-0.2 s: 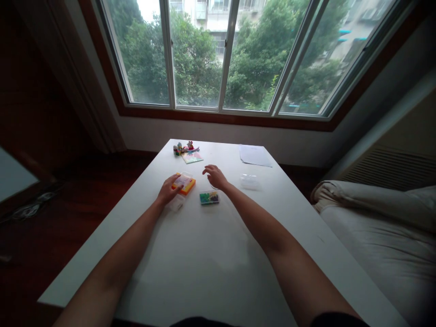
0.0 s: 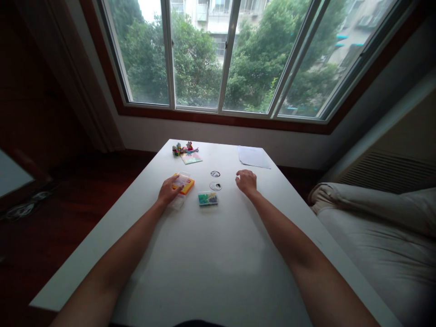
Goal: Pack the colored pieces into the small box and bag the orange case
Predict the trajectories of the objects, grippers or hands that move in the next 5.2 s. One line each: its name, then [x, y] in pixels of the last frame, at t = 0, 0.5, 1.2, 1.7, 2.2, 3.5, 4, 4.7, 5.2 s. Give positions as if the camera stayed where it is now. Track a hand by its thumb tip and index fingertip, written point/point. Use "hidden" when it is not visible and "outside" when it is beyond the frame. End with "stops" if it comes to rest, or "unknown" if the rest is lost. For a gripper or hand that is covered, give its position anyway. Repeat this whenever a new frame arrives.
orange case: [183, 183] [185, 185] [185, 185] [185, 185] [186, 185] [172, 180] stops
small clear box of colored pieces: [208, 199] [208, 199] [208, 199] [208, 199] [206, 196] [186, 187] stops
clear plastic bag: [245, 183] [242, 181] [184, 181] [185, 182] [183, 181] [169, 175] stops
clear plastic bag: [176, 203] [176, 203] [176, 203] [176, 203] hidden hidden hidden [181, 195] [187, 183]
left hand: [182, 186]/[179, 176] [176, 184]/[174, 176] [176, 184]/[173, 175] [186, 187]/[181, 174] [187, 192]/[185, 177] [165, 175]/[169, 171] [154, 172]/[155, 169] [158, 175]/[157, 171] [163, 176]/[158, 171]
right hand: [237, 178]/[236, 176] [235, 183]/[243, 180] [189, 191]/[190, 182] [203, 191]/[202, 188] [212, 204]/[209, 195] [167, 208]/[164, 198] [169, 201]/[160, 196] [181, 202]/[179, 194] [194, 179]/[191, 175]

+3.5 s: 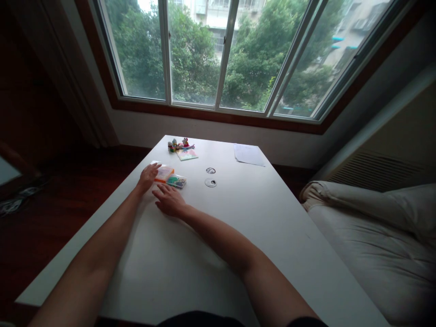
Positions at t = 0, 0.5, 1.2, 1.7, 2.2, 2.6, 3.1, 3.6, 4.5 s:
clear plastic bag: hidden hidden [171, 188] [178, 177] [177, 176] [178, 173] stops
left hand: [156, 169]/[160, 165] [145, 167]/[147, 164] [150, 169]/[149, 165] [155, 171]/[150, 165] [157, 172]/[152, 165] [158, 172]/[153, 165] [163, 173]/[158, 165] [160, 171]/[159, 167] [152, 170]/[143, 167]
right hand: [157, 202]/[154, 192] [160, 195]/[150, 190] [171, 196]/[169, 188] [186, 174]/[184, 170] [178, 190]/[179, 176] [180, 184]/[180, 172] unknown

